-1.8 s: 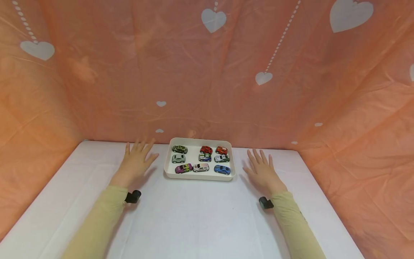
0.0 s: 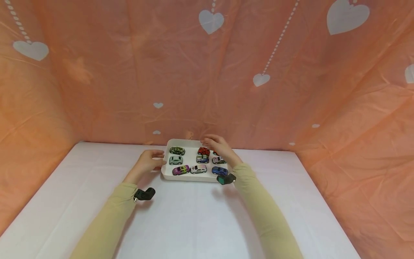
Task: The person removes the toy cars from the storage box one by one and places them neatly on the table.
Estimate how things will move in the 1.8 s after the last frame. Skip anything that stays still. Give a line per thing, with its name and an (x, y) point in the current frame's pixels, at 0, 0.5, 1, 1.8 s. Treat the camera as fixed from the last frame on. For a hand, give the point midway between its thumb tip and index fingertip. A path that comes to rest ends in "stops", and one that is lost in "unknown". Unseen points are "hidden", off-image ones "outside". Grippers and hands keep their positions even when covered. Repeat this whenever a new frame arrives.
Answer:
right hand: (202, 137) (190, 140) (184, 145) (177, 147)

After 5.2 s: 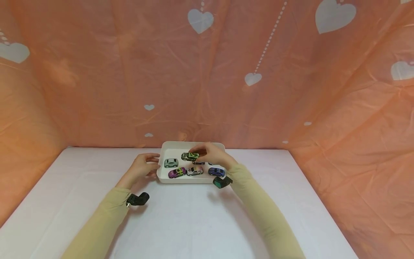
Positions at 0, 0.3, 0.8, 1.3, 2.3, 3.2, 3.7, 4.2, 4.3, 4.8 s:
green camouflage toy car: (190, 157) (189, 163) (181, 178) (176, 187) (173, 195) stops
right hand: (190, 157) (188, 165) (182, 178) (176, 187) (173, 195) (173, 194) (174, 193) (177, 175) (178, 172) (177, 164)

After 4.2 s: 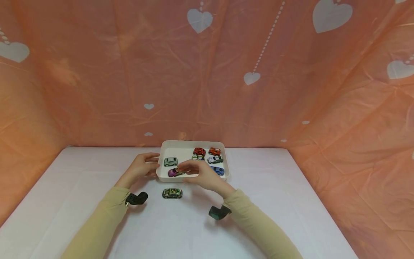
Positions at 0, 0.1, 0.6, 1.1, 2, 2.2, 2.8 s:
right hand: (177, 174) (177, 171) (176, 162) (175, 154) (171, 156) stops

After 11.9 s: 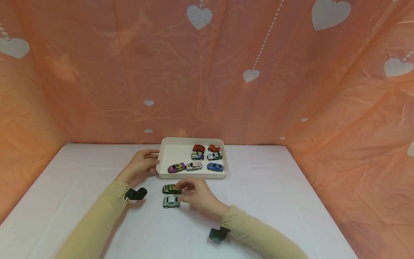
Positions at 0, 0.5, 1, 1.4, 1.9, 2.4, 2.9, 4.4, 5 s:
right hand: (174, 193) (179, 167) (181, 155) (180, 155) (176, 160) (173, 163) (174, 165) (174, 166) (179, 164)

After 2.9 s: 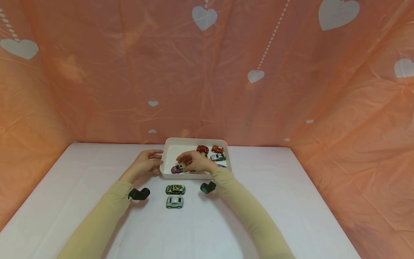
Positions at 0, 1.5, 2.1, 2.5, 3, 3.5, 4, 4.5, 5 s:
purple and yellow toy car: (180, 168) (180, 167) (185, 164) (189, 168) (188, 187) (184, 202) (178, 214) (176, 217) (174, 218)
right hand: (177, 166) (177, 167) (182, 165) (186, 170) (184, 188) (181, 204) (176, 216) (174, 219) (172, 219)

